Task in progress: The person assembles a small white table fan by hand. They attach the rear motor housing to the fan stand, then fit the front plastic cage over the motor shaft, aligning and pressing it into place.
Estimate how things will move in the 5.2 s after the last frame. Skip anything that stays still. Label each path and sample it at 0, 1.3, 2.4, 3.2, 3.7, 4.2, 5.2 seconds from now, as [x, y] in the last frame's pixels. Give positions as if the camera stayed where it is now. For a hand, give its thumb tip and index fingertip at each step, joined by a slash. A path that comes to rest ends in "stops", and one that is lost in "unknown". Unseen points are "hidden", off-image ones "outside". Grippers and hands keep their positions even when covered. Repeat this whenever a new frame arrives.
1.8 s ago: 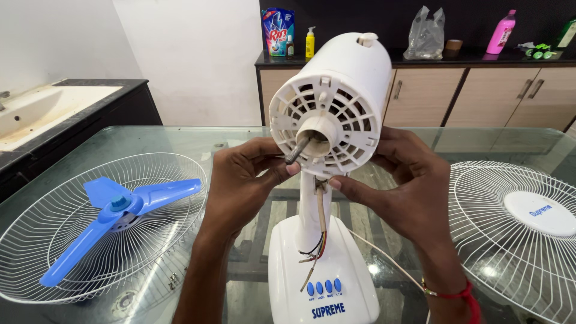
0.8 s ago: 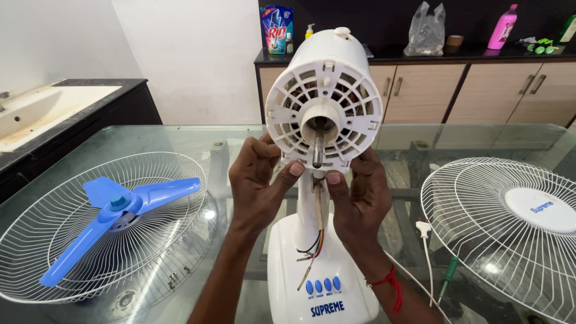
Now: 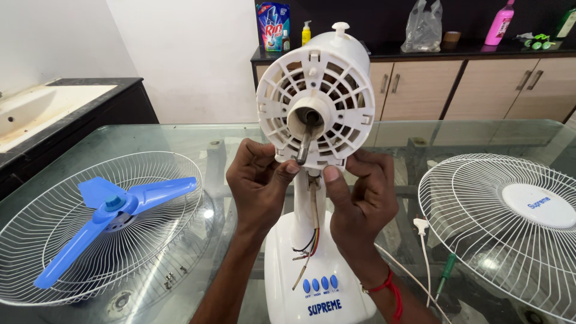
white fan motor housing: [318, 97] [325, 100] [333, 101] [333, 100] [337, 99] [339, 97] [326, 97]
left hand: [295, 160]/[275, 156] [284, 153]/[267, 124] [321, 182]/[278, 107] [309, 178]/[283, 113] [303, 176]/[255, 98] [308, 178]/[274, 107] [338, 182]/[240, 96]
right hand: [329, 170]/[342, 165] [332, 170]/[401, 102] [342, 156]/[396, 97] [339, 157]/[399, 93] [337, 145]/[402, 103] [345, 138]/[403, 103] [354, 156]/[397, 86]

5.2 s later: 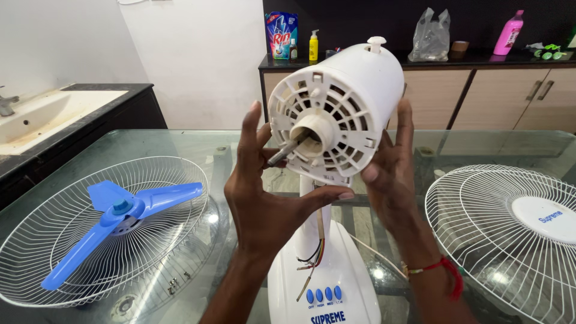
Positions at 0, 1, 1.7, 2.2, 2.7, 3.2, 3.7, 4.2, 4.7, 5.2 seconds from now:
white fan motor housing: [336, 112] [332, 113] [327, 115] [323, 114] [317, 114] [321, 114] [324, 112] [324, 110] [330, 112] [336, 111]
left hand: [346, 195]/[253, 110] [314, 184]/[274, 114] [321, 191]/[287, 124] [326, 190]/[267, 125] [322, 182]/[252, 117] [355, 183]/[291, 121] [336, 169]/[298, 118] [341, 171]/[294, 120] [299, 176]/[272, 122] [316, 186]/[296, 165]
right hand: [362, 170]/[405, 102] [361, 179]/[360, 118] [343, 190]/[364, 122] [344, 167]/[364, 143] [353, 165]/[358, 154] [362, 162]/[361, 157] [364, 163]/[362, 159] [362, 162]/[364, 155] [332, 184]/[381, 100] [313, 187]/[388, 132]

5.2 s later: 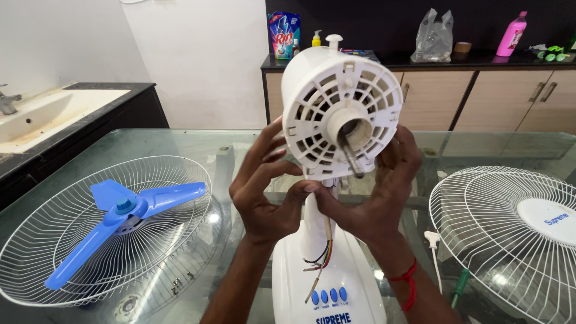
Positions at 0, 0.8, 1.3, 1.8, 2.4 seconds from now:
left hand: [319, 186]/[299, 165] [310, 178]/[280, 124] [315, 178]/[273, 117] [315, 177]/[271, 107] [305, 177]/[272, 110]
right hand: [315, 187]/[392, 133] [322, 181]/[337, 172] [327, 178]/[332, 174] [320, 179]/[330, 177] [315, 181]/[326, 180]

